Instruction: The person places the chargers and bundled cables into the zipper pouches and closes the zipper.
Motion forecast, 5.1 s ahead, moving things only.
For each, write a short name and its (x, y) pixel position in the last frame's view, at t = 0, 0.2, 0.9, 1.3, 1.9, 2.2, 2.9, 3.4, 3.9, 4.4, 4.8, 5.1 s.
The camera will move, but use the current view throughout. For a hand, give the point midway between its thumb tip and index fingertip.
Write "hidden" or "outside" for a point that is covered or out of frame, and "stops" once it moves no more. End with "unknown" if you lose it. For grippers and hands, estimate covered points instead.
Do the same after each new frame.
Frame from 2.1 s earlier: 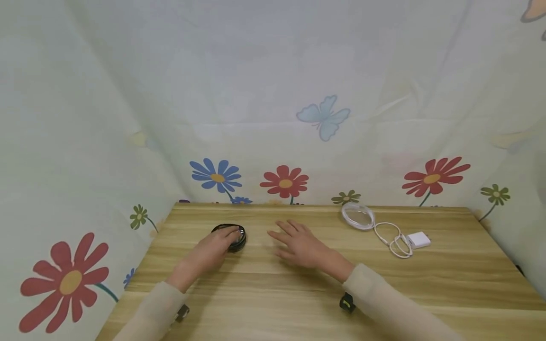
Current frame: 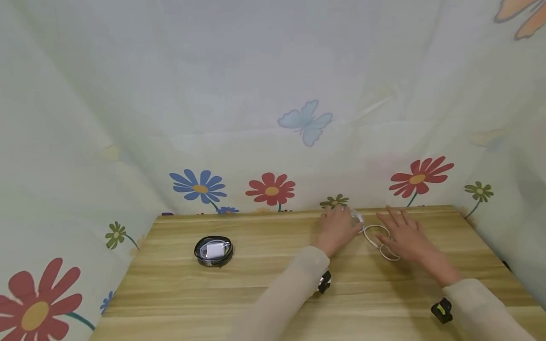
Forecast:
white round zipper pouch with clear lid: (352, 220) (354, 220) (341, 229) (340, 229) (344, 234) (346, 237) (344, 233) stops
left hand: (348, 217) (351, 216) (341, 229) (337, 231) unknown
right hand: (368, 223) (369, 223) (368, 228) (367, 231) (368, 234) (368, 236) (378, 245) (373, 243) (373, 245) (370, 241) (372, 245) (376, 245)

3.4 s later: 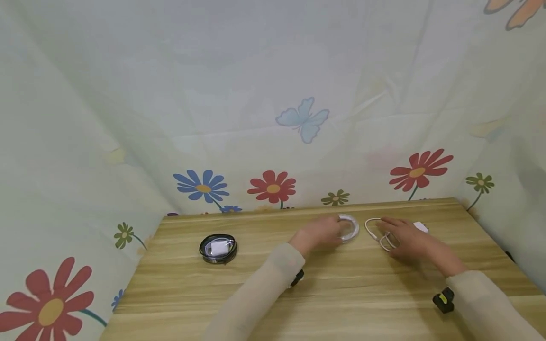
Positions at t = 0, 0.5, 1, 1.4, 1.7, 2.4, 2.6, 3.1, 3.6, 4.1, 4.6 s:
coiled white cable: (381, 234) (381, 235) (380, 235) (385, 238) (388, 238) (391, 240) (388, 243) (388, 247) (384, 248) (389, 256) (388, 258)
right hand: (374, 237) (374, 240) (371, 235) (373, 239) (377, 239) (380, 240) (378, 239) (384, 245) (377, 246) (381, 249) (379, 251)

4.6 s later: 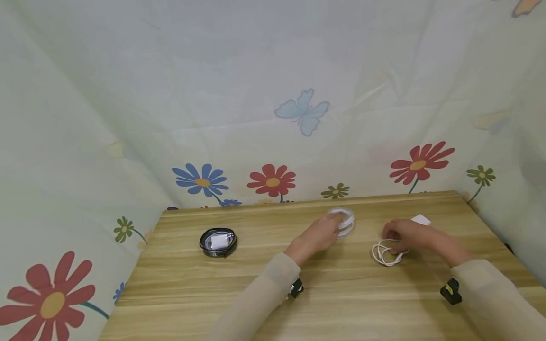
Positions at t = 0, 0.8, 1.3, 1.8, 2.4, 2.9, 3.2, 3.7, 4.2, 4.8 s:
coiled white cable: (387, 252) (387, 249) (366, 231) (355, 222) (345, 226) (340, 224) stops
right hand: (379, 245) (377, 239) (361, 224) (348, 216) (344, 213) (337, 217) (334, 224) (336, 225) (337, 229) (376, 219)

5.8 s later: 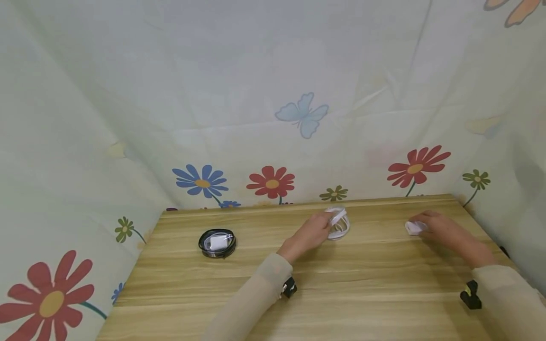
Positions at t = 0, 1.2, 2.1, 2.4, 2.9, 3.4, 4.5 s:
white square charger: (415, 227) (391, 222) (375, 222) (360, 222) (336, 223) (340, 226) (340, 226)
right hand: (405, 227) (378, 222) (364, 222) (350, 221) (330, 218) (343, 221) (346, 219)

